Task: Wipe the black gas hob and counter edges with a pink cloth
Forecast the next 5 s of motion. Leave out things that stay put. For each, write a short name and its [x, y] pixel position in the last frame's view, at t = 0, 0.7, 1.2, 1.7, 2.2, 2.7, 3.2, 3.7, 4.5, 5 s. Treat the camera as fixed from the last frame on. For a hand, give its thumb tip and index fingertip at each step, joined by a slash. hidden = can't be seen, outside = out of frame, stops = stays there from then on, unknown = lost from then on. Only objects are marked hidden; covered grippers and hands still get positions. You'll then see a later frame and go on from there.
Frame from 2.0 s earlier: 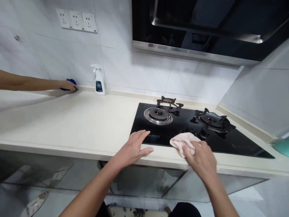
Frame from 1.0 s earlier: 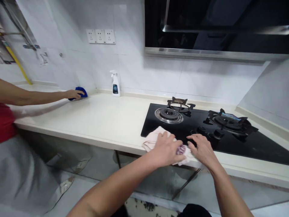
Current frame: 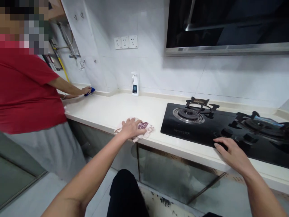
pink cloth with purple print: [135, 128] [153, 142] [144, 140] [135, 119] [154, 111] [153, 120] [141, 135] [137, 133] [191, 149] [184, 149]
left hand: [146, 130]/[142, 124] [164, 153]/[160, 139] [147, 149]/[148, 138] [142, 119]/[137, 108] [163, 108]/[159, 107] [162, 119]/[159, 118] [146, 135]/[146, 131] [141, 136]/[141, 128] [195, 162]/[197, 144] [155, 126]/[154, 124]
right hand: [216, 145]/[213, 142] [213, 146]/[212, 143] [214, 147]/[211, 143] [213, 148]/[211, 143] [211, 148]/[212, 145] [212, 150]/[212, 145] [213, 152]/[212, 145] [211, 150]/[211, 145] [187, 154]/[188, 135] [178, 155]/[180, 141]

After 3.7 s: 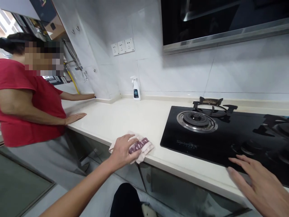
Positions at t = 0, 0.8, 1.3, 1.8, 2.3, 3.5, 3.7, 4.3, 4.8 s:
pink cloth with purple print: [134, 146] [198, 173] [191, 170] outside hidden [288, 192] [236, 166] [215, 141] [179, 138]
left hand: [139, 150]/[139, 140] [205, 192]/[207, 165] [154, 138]/[154, 134] [155, 141]/[155, 137] [156, 141]/[155, 136] [156, 142]/[156, 138] stops
right hand: [230, 172]/[229, 161] [193, 180]/[193, 153] [182, 177]/[184, 158] outside unknown

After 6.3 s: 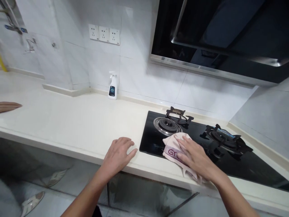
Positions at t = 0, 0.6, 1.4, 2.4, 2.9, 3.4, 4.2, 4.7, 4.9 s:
pink cloth with purple print: [182, 153] [154, 143] [199, 171] [236, 164] [206, 147] [183, 135] [194, 157] [221, 150] [207, 144]
right hand: [182, 151]/[180, 139] [147, 145]/[150, 131] [200, 170]/[194, 155] [225, 148]/[222, 152] unknown

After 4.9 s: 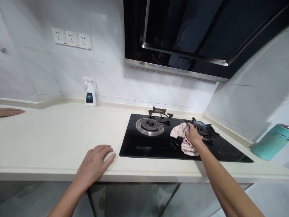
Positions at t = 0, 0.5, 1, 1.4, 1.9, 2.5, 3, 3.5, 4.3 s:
pink cloth with purple print: [185, 138] [185, 143] [186, 144] [182, 134] [185, 137] [185, 136] [191, 147] [198, 158] [151, 144]
right hand: [187, 129]/[187, 124] [188, 141]/[184, 138] [189, 147]/[186, 141] [181, 133]/[178, 128] [184, 146]/[185, 136] [187, 149]/[189, 138] [195, 167]/[192, 154] [194, 155]/[201, 142] [152, 140]/[147, 134]

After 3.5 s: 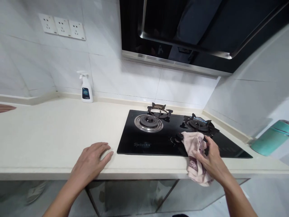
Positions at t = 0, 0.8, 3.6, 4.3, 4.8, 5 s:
pink cloth with purple print: [197, 154] [149, 141] hidden [195, 152] [125, 152] [152, 151]
right hand: [193, 152]/[200, 139] [150, 137]/[146, 131] unknown

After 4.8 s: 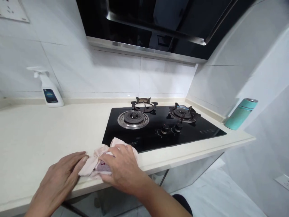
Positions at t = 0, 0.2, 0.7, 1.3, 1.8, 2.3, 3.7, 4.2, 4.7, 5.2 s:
pink cloth with purple print: [107, 159] [138, 150] [216, 137] [197, 144] [120, 166] [122, 145] [148, 158] [99, 175] [47, 195] [131, 183]
left hand: [86, 161]/[88, 156] [89, 162]/[88, 158] [91, 160]/[89, 157] [91, 161]/[91, 158] [86, 160]/[90, 155] [83, 160]/[88, 160] [162, 169]/[150, 147] [108, 176]/[101, 164] [61, 201]/[51, 187] [140, 195]/[138, 176]
right hand: [99, 177]/[102, 159] [141, 159]/[140, 148] [218, 138]/[223, 135] [195, 147]/[197, 142] [109, 179]/[112, 166] [127, 146]/[126, 134] [158, 142]/[154, 140] [156, 145]/[154, 141] stops

